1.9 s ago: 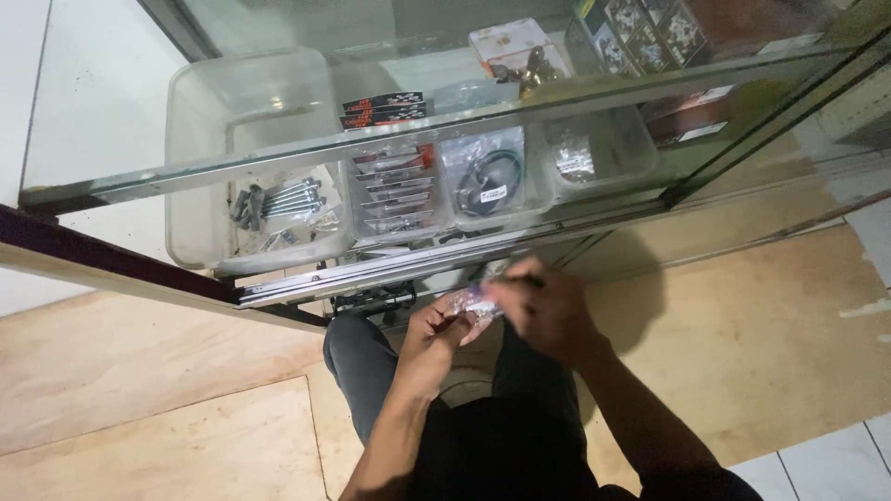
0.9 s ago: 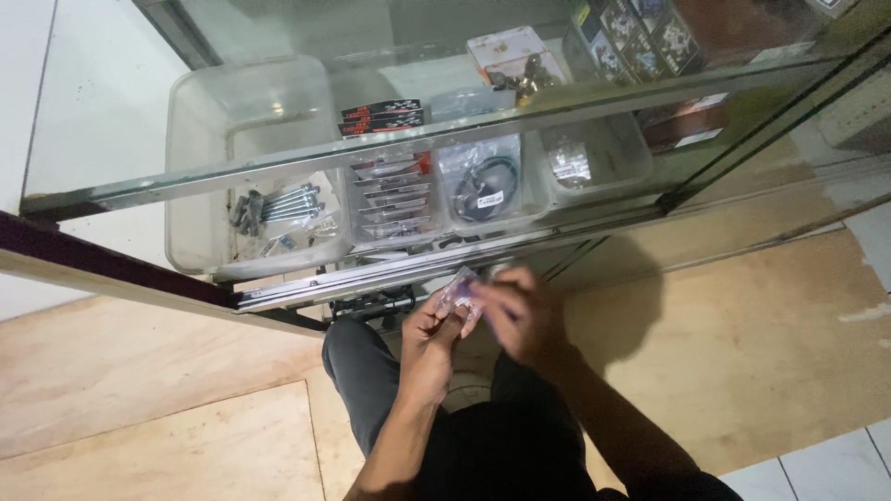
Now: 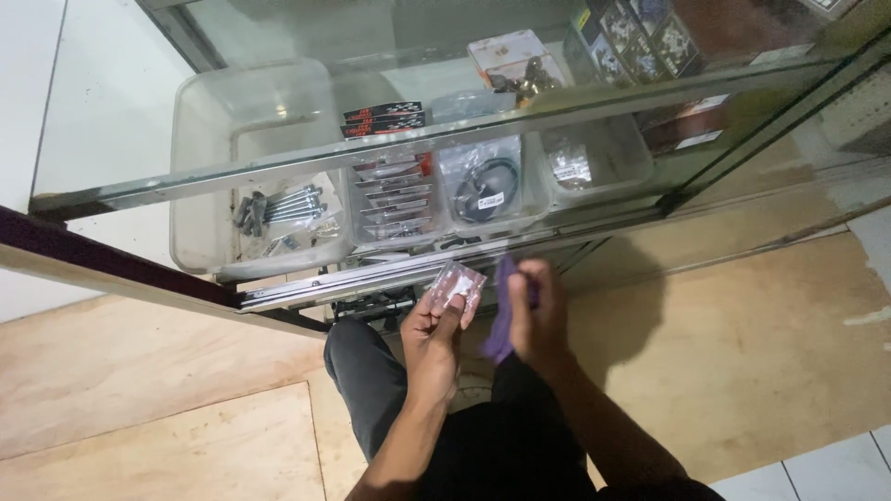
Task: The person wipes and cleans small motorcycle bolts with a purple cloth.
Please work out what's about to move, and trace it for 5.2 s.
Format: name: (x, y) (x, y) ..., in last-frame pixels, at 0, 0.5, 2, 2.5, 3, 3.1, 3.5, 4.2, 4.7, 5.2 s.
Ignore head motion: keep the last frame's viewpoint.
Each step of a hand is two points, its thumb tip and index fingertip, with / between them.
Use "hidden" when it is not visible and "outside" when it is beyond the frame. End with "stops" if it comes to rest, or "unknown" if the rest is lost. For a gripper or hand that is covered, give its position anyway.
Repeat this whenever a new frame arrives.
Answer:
purple cloth: (504, 309) (492, 309) (499, 303) (505, 293) (512, 292) (483, 307) (498, 291) (497, 307) (521, 281) (547, 274)
small clear packet of bolts: (457, 289) (466, 296) (469, 286) (467, 290) (469, 289) (461, 284) (468, 289) (475, 290) (479, 305) (491, 297)
left hand: (458, 301)/(461, 281) (461, 296)/(472, 283) (460, 287)/(458, 291) (457, 286)/(459, 286) (455, 286)/(475, 275) (448, 285)/(473, 275) (444, 289)/(470, 280) (454, 289)/(484, 272) (460, 305)/(487, 290) (463, 295)/(494, 276)
right hand: (520, 275)/(521, 276) (484, 283)/(484, 280) (495, 282)/(505, 268) (497, 281)/(506, 265) (505, 276)/(516, 266) (478, 299)/(487, 286) (502, 273)/(507, 265) (495, 321)/(494, 303) (503, 252)/(512, 250) (553, 247)/(558, 248)

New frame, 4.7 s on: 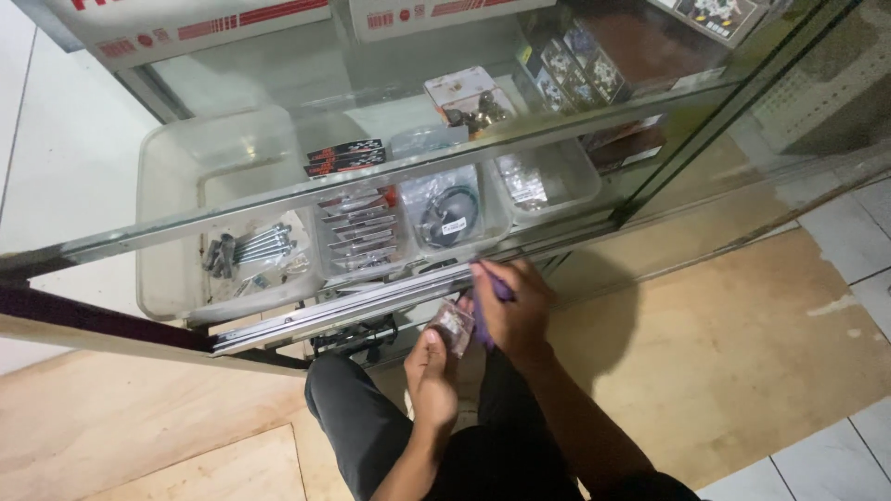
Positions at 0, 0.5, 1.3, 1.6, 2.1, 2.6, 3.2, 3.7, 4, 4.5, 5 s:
purple cloth: (487, 299) (512, 292) (539, 369) (535, 377) (492, 364) (488, 357) (517, 350) (531, 334) (556, 340) (599, 342) (618, 361)
small clear packet of bolts: (451, 326) (461, 317) (493, 341) (480, 328) (454, 322) (461, 353) (460, 312) (482, 313) (504, 314) (546, 204) hidden
left hand: (432, 327)/(458, 310) (432, 317)/(462, 297) (472, 336)/(482, 328) (454, 321)/(468, 305) (470, 332)/(471, 327) (450, 344)/(455, 336) (476, 341)/(466, 306) (481, 318)/(484, 314) (494, 310)/(491, 309) (535, 216)/(544, 215) (541, 190)/(561, 168)
right hand: (469, 273)/(476, 271) (515, 265)/(520, 266) (515, 313)/(498, 339) (497, 332)/(498, 337) (479, 332)/(485, 340) (474, 334)/(480, 330) (490, 328)/(500, 327) (497, 321)/(490, 298) (517, 318)/(519, 313) (562, 310)/(556, 288) (585, 332)/(578, 314)

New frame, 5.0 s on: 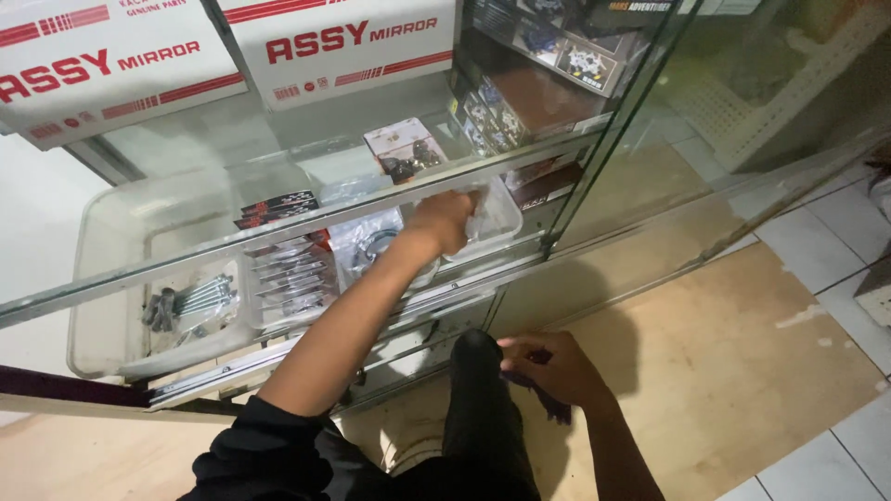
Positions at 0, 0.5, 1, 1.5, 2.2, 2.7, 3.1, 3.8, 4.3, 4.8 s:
purple cloth: (543, 392) (546, 391) (543, 396) (542, 398) (532, 405) (531, 405) (530, 401) (525, 401) (514, 400) (461, 382)
small clear packet with gold bolts: hidden hidden hidden hidden hidden hidden hidden (199, 325) (148, 327) (289, 389)
left hand: (453, 231)/(472, 208) (460, 221)/(469, 199) (453, 205)/(466, 181) (454, 211)/(464, 182) (219, 360)/(241, 321) (202, 347)/(218, 342) (216, 348)/(223, 354) (206, 368)/(218, 332) (183, 347)/(179, 342) (300, 387)/(313, 370)
right hand: (509, 366)/(504, 348) (509, 360)/(505, 347) (505, 361)/(499, 346) (505, 363)/(499, 348) (497, 371)/(490, 357) (503, 369)/(497, 361) (503, 365)/(498, 359) (496, 367)/(489, 358) (492, 361)/(480, 359) (458, 393)/(454, 369)

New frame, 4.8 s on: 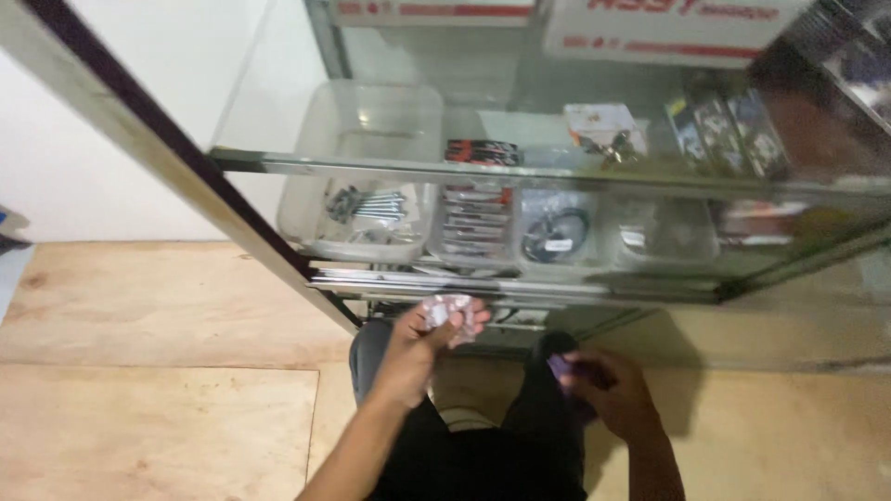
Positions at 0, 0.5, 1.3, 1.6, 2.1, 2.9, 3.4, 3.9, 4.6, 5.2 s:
purple cloth: (574, 379) (549, 352) (557, 331) (544, 341) (560, 322) (542, 328) (551, 346) (550, 339) (529, 312) (516, 310)
small clear packet with gold bolts: (451, 315) (520, 343) (526, 337) (526, 323) (525, 331) (520, 325) (516, 325) (517, 331) (511, 326) (500, 326)
left hand: (463, 318)/(475, 308) (516, 334)/(542, 334) (514, 330)/(537, 321) (509, 320)/(530, 315) (516, 321)/(537, 322) (507, 312)/(529, 314) (498, 311)/(523, 312) (499, 316)/(521, 314) (504, 312)/(524, 311) (490, 311)/(509, 308)
right hand: (568, 387)/(569, 363) (534, 340)/(550, 331) (547, 304)/(553, 293) (541, 324)/(547, 314) (554, 296)/(560, 289) (537, 325)/(542, 307) (553, 327)/(552, 316) (550, 339)/(547, 324) (532, 329)/(526, 307) (519, 330)/(511, 307)

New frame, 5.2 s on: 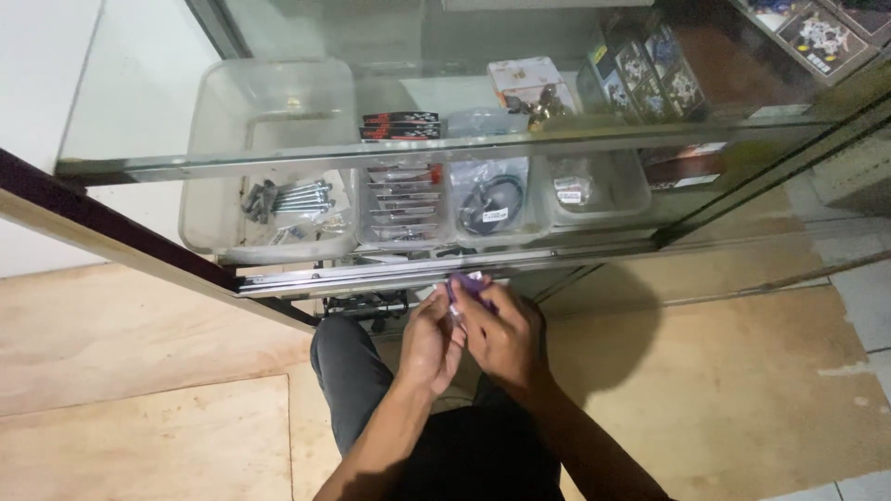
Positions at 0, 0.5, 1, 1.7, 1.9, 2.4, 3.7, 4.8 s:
purple cloth: (468, 289) (501, 287) (512, 300) (503, 331) (471, 300) (459, 286) (479, 310) (504, 296)
small clear packet with gold bolts: (457, 306) (481, 319) (477, 310) (470, 305) (470, 283) hidden (449, 306) (474, 311)
left hand: (445, 293)/(464, 287) (465, 302)/(490, 298) (453, 298)/(484, 288) (441, 284)/(481, 277) (446, 284)/(481, 272) (424, 280)/(465, 270) (416, 292)/(448, 281) (447, 296)/(482, 292)
right hand: (474, 309)/(462, 288) (495, 305)/(488, 282) (493, 311)/(483, 291) (511, 348)/(489, 334) (472, 323)/(452, 301) (461, 306)/(450, 277) (477, 316)/(465, 300) (497, 299)/(494, 284)

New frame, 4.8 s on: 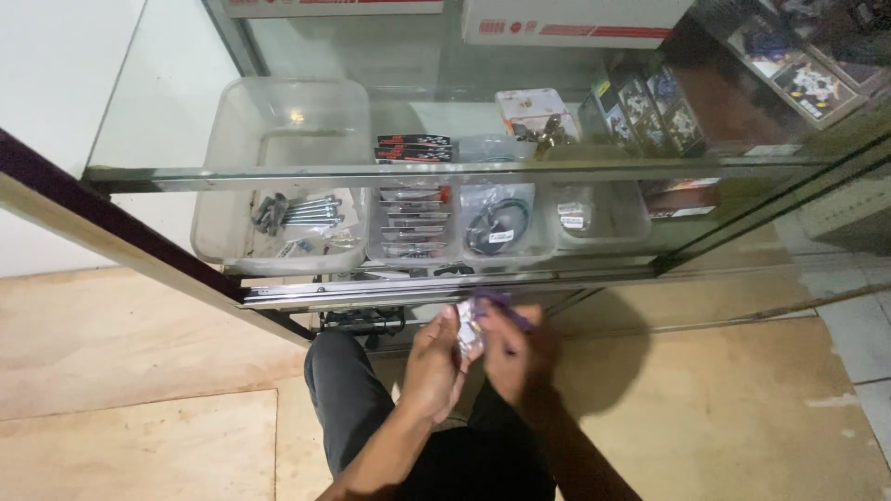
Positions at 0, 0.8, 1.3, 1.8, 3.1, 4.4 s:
purple cloth: (501, 312) (506, 331) (490, 347) (570, 324) (510, 348) (516, 345)
left hand: (443, 310)/(478, 307) (446, 308)/(488, 312) (494, 350)/(489, 362) (472, 329)/(479, 315) (488, 352)/(492, 345) (487, 340)/(488, 336)
right hand: (493, 314)/(491, 300) (502, 330)/(507, 307) (500, 312)/(498, 322) (635, 323)/(607, 284) (493, 345)/(510, 304) (509, 347)/(520, 332)

